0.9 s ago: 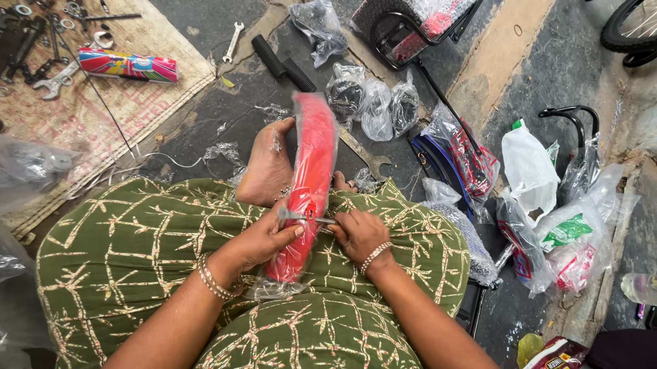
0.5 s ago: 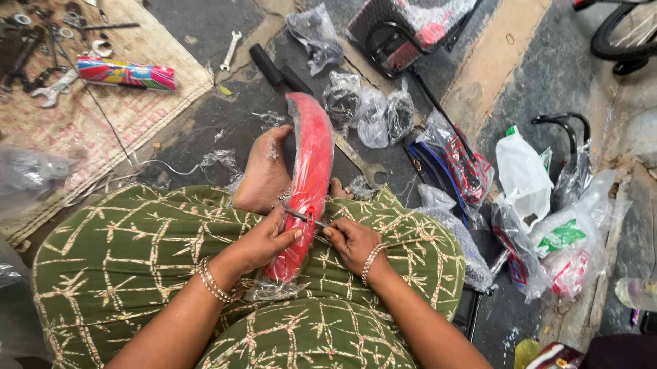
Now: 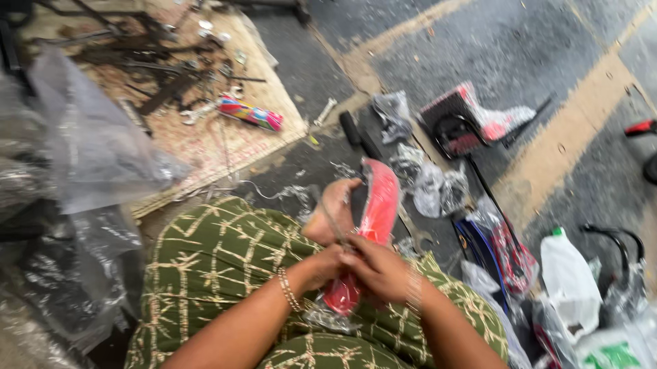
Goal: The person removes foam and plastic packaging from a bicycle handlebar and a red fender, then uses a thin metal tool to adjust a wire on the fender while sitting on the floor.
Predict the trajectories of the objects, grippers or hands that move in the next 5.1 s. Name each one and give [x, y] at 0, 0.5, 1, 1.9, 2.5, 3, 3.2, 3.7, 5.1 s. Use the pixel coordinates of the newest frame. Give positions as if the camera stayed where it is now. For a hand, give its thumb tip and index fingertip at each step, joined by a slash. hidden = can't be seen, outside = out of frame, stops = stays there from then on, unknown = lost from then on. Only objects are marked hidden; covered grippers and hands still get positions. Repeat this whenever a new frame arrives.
red fender in plastic wrap: [372, 231] [369, 222] [369, 230] [373, 229] [373, 232] [372, 229] [371, 228] [371, 228] [416, 260]
screwdriver with reddish-brown handle: [344, 242] [200, 127] stops
left hand: [364, 260]/[369, 250] [355, 268]/[362, 262] [364, 263]/[372, 239] [366, 267]/[372, 237] [367, 263]/[374, 240] [366, 266]/[372, 240] [366, 267]/[372, 237] [367, 258]/[371, 233] [292, 317]/[310, 282]
right hand: [346, 256]/[340, 244] [267, 159]/[264, 142] [373, 266]/[377, 244] [372, 247]/[377, 236] [377, 250]/[381, 237] [376, 243]/[379, 241] [375, 236]/[378, 235] [409, 237]/[401, 229] [476, 259]/[469, 246]

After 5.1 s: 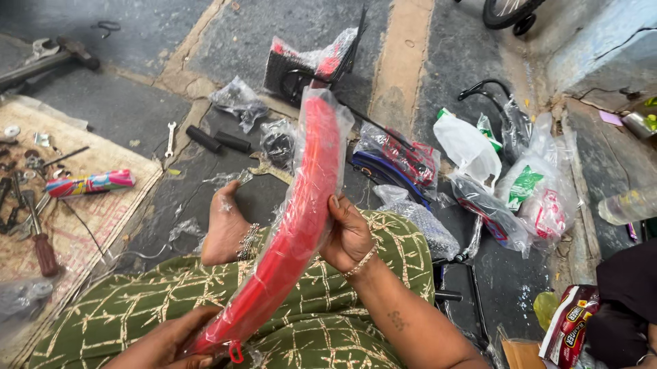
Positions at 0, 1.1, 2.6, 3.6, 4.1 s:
red fender in plastic wrap: [296, 231] [227, 210] [193, 218] stops
red and black bicycle part in clear bag: [402, 156] [402, 156] [421, 161] [422, 176] [420, 172]
left hand: [212, 356]/[224, 310] [225, 238]/[220, 209] [162, 221]/[174, 219] [194, 213]/[206, 220] [188, 211]/[215, 224]
right hand: [335, 200]/[324, 192] [285, 221]/[268, 205] [446, 155]/[443, 156] [454, 199]/[465, 192] [296, 160]/[307, 141]

